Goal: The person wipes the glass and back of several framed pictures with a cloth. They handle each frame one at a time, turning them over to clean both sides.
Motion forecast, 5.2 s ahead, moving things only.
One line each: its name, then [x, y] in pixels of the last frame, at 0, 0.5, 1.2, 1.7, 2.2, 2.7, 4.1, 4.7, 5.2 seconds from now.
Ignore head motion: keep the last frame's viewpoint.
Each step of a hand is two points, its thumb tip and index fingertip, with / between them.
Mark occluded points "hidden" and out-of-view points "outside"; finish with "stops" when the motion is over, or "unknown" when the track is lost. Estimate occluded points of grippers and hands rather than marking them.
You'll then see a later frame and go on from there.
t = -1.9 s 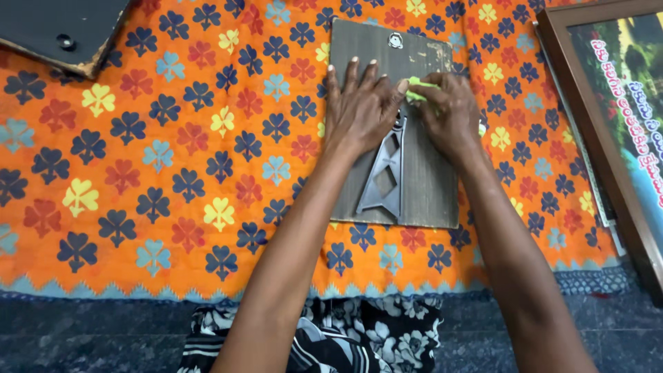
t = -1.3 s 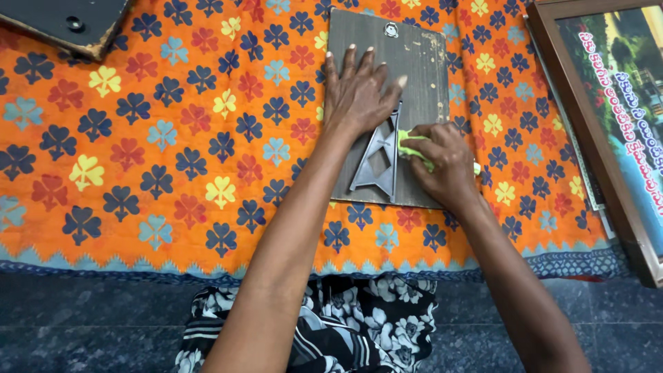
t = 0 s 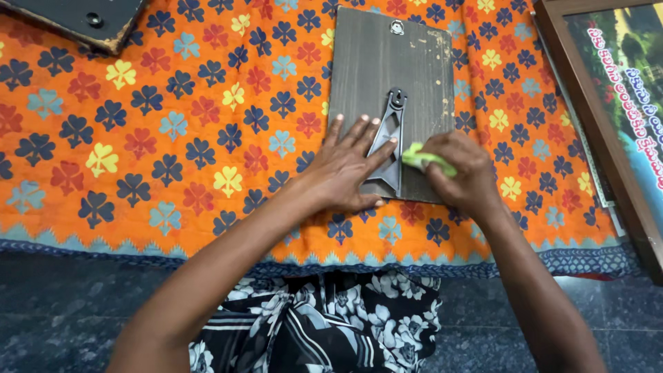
portrait photo frame with dark back and stand: [393, 106] [393, 106] [393, 106] [393, 106] [393, 106] [393, 106] [393, 106] [405, 109] [432, 78]
lime green cloth: [427, 160] [385, 168] [404, 178] [451, 137] [406, 68] [410, 52] [470, 147] [465, 112] [514, 78]
left hand: [382, 202]/[394, 134] [343, 88]/[356, 68] [372, 108]/[383, 80] [395, 125]/[390, 74] [406, 131]/[378, 67] [408, 148]/[381, 92] [431, 202]/[438, 141] [379, 46]/[352, 23] outside
right hand: [430, 156]/[424, 146] [349, 176]/[348, 167] [358, 195]/[361, 183] [385, 108]/[389, 91] [358, 66]/[347, 49] [393, 62]/[381, 44] [475, 147]/[477, 133] [464, 72]/[475, 65] [531, 43]/[525, 40]

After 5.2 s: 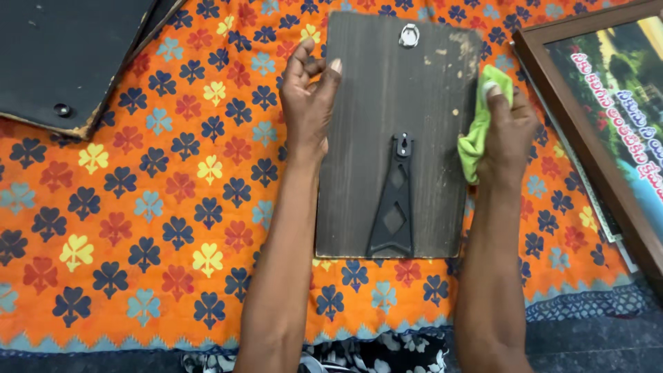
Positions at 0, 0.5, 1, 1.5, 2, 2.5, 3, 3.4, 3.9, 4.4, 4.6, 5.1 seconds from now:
portrait photo frame with dark back and stand: [399, 140] [437, 138] [476, 150] [437, 134] [391, 119] [347, 106] [339, 102] [344, 93] [310, 78] [320, 93] [384, 88] [352, 121]
lime green cloth: [483, 124] [539, 38] outside [501, 199] [469, 171] [414, 149] [339, 205] [384, 204] [398, 148] [364, 120] [352, 163] [335, 225]
left hand: [337, 67]/[318, 43] [381, 41]/[388, 16] [375, 59]/[384, 38] [342, 38]/[358, 43] [333, 108]/[320, 68] [307, 112]/[291, 82] [301, 112]/[279, 87] [304, 110]/[282, 80] [260, 102]/[255, 67] [323, 81]/[275, 12] [472, 112]/[445, 16] [431, 124]/[408, 89]
right hand: [494, 90]/[488, 86] outside outside [517, 167]/[508, 156] [471, 136]/[458, 132] [412, 140]/[418, 123] [306, 222]/[295, 208] [367, 218]/[369, 199] [401, 113]/[405, 80] [357, 124]/[352, 86] [387, 140]/[387, 115] [436, 146]/[440, 134]

